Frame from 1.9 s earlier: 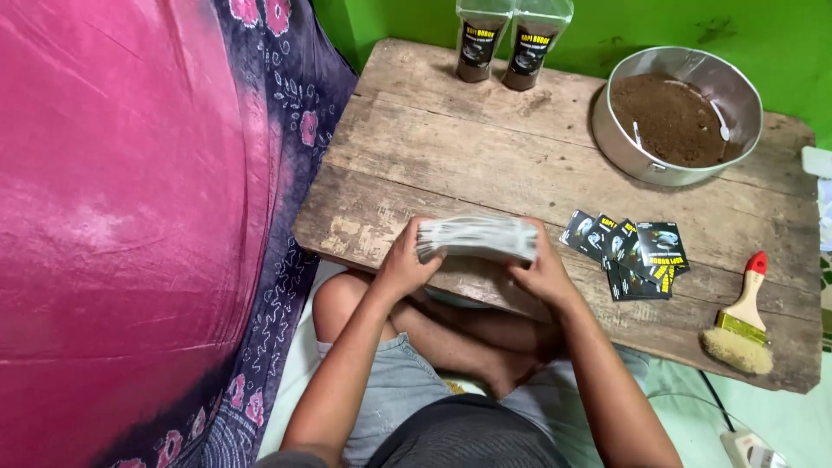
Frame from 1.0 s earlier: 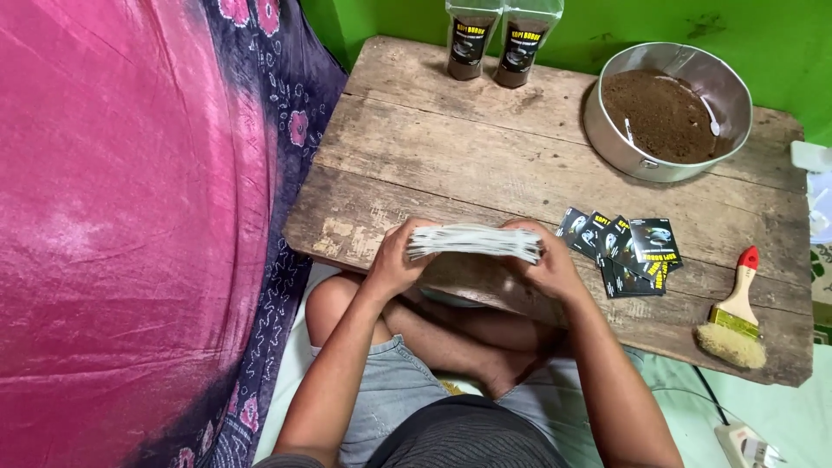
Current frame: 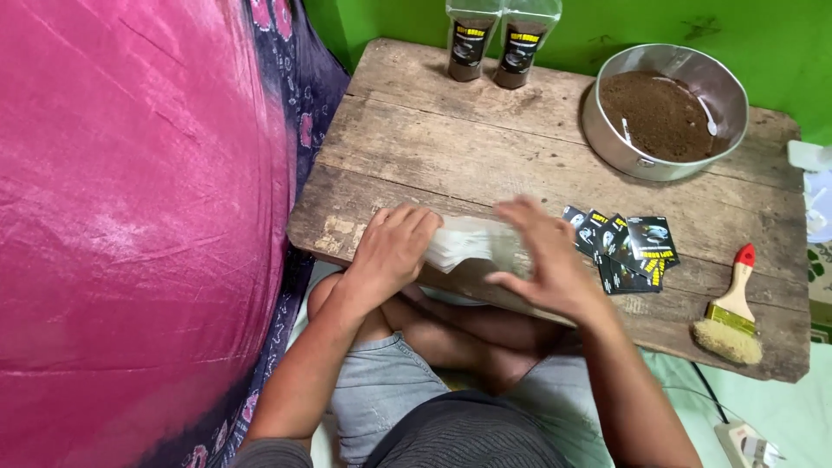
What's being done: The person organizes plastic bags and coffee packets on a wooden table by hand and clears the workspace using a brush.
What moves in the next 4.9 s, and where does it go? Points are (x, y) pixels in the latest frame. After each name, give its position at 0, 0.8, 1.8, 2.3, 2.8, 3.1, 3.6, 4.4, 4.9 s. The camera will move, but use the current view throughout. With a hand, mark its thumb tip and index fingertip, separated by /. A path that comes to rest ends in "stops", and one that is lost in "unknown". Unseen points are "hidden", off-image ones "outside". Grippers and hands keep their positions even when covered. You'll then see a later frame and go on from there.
stack of clear plastic bags: (468, 243) (482, 224) (483, 225) (471, 229) (464, 233) (447, 221) (333, 178) stops
left hand: (423, 241)/(436, 224) (458, 248)/(457, 212) (453, 244)/(436, 224) (443, 246)/(431, 207) (431, 251)/(426, 212) (414, 243)/(397, 212) (321, 203)/(291, 190) (349, 235)/(355, 219) (614, 289)/(613, 227)
right hand: (486, 279)/(494, 207) (487, 243)/(490, 225) (515, 236)/(548, 206) (498, 260)/(530, 208) (495, 256)/(519, 213) (484, 233)/(489, 198) (355, 154)/(355, 142) (525, 188)/(517, 174) (613, 262)/(645, 236)

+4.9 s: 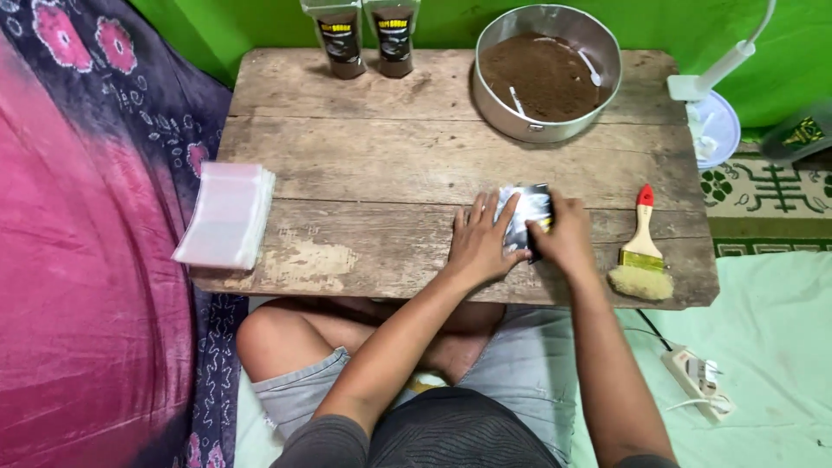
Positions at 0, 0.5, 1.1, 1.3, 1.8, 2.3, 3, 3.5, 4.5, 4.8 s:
stack of black coffee packets: (525, 217) (526, 221) (525, 221) (520, 224) (504, 235) (524, 300) (479, 314) (470, 309) (460, 304) (469, 312)
left hand: (530, 255)/(515, 194) (515, 246)/(518, 192) (513, 244)/(515, 190) (509, 240)/(507, 183) (493, 229)/(486, 225) (498, 309)/(526, 271) (456, 312)/(450, 297) (438, 303)/(429, 296) (430, 299)/(419, 285) (455, 313)/(446, 294)
right hand: (529, 226)/(552, 194) (519, 232)/(540, 193) (514, 237)/(529, 205) (516, 237)/(522, 201) (526, 259)/(520, 226) (522, 301)/(520, 299) (488, 315)/(493, 310) (495, 316)/(497, 309) (488, 312)/(492, 308) (472, 312)/(478, 306)

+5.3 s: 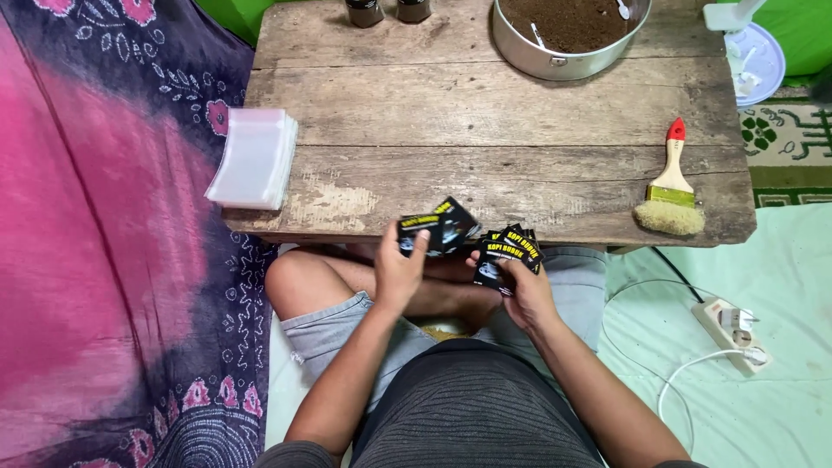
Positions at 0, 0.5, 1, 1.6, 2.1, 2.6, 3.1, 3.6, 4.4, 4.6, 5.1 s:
stack of black coffee packets: (477, 246) (480, 256) (480, 254) (481, 254) (479, 252) (478, 248) (480, 253) (477, 251) (474, 279) (489, 272) (490, 279)
left hand: (432, 234)/(408, 219) (459, 258)/(453, 238) (463, 256)/(456, 241) (465, 257)/(459, 247) (449, 255)/(436, 234) (451, 249)/(441, 231) (458, 253)/(455, 244) (453, 253)/(446, 235) (469, 272)/(470, 257) (478, 279)/(483, 236) (480, 315)/(520, 265)
right hand: (496, 261)/(500, 250) (492, 254)/(499, 248) (484, 252)/(493, 247) (481, 254)/(492, 248) (495, 251)/(500, 248) (505, 250)/(511, 246) (486, 261)/(497, 252) (486, 255)/(498, 246) (475, 319)/(470, 316) (491, 263)/(480, 266) (476, 271)/(471, 224)

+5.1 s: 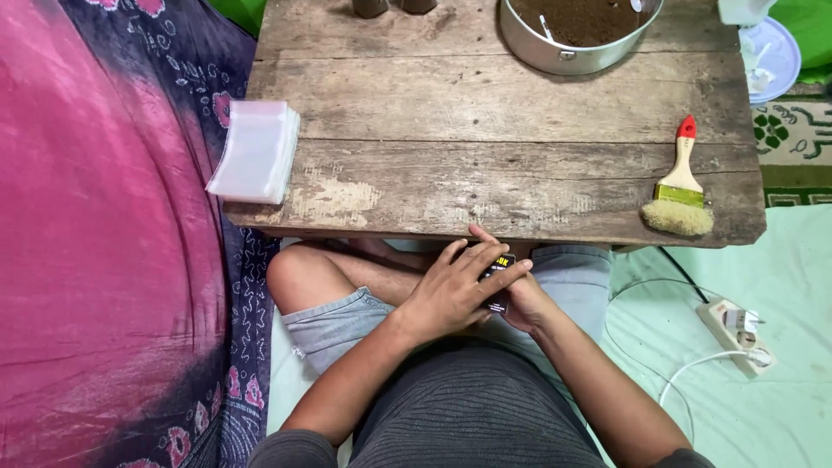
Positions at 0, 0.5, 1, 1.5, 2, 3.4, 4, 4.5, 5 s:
stack of black coffee packets: (495, 278) (504, 272) (497, 267) (485, 264) (480, 273) (368, 139) (278, 78) stops
left hand: (484, 314)/(525, 265) (489, 281)/(464, 220) (472, 266)/(469, 257) (464, 267)/(461, 259) (479, 308)/(493, 256) (371, 172)/(373, 108) (271, 108)/(298, 44) (271, 108)/(299, 37) (384, 160)/(389, 139)
right hand: (481, 269)/(476, 223) (499, 253)/(494, 232) (485, 255)/(484, 234) (493, 285)/(479, 218) (489, 271)/(474, 228) (432, 183)/(429, 151) (419, 193)/(412, 167) (436, 200)/(428, 174) (636, 195)/(690, 152)

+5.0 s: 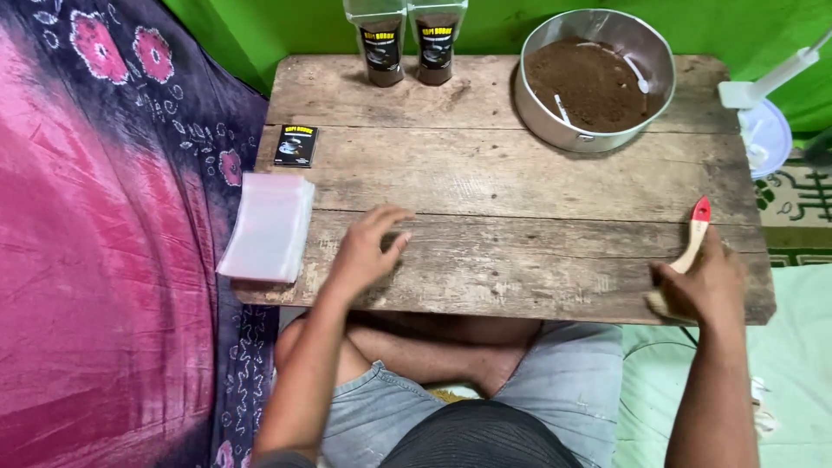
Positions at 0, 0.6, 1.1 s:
paintbrush with red-tipped handle: (685, 263) (459, 188) (542, 217)
left hand: (407, 237)/(412, 214) (373, 253)/(368, 224) (386, 251)/(384, 224)
right hand: (656, 271)/(708, 231) (449, 172)/(451, 179) (517, 229)/(536, 205)

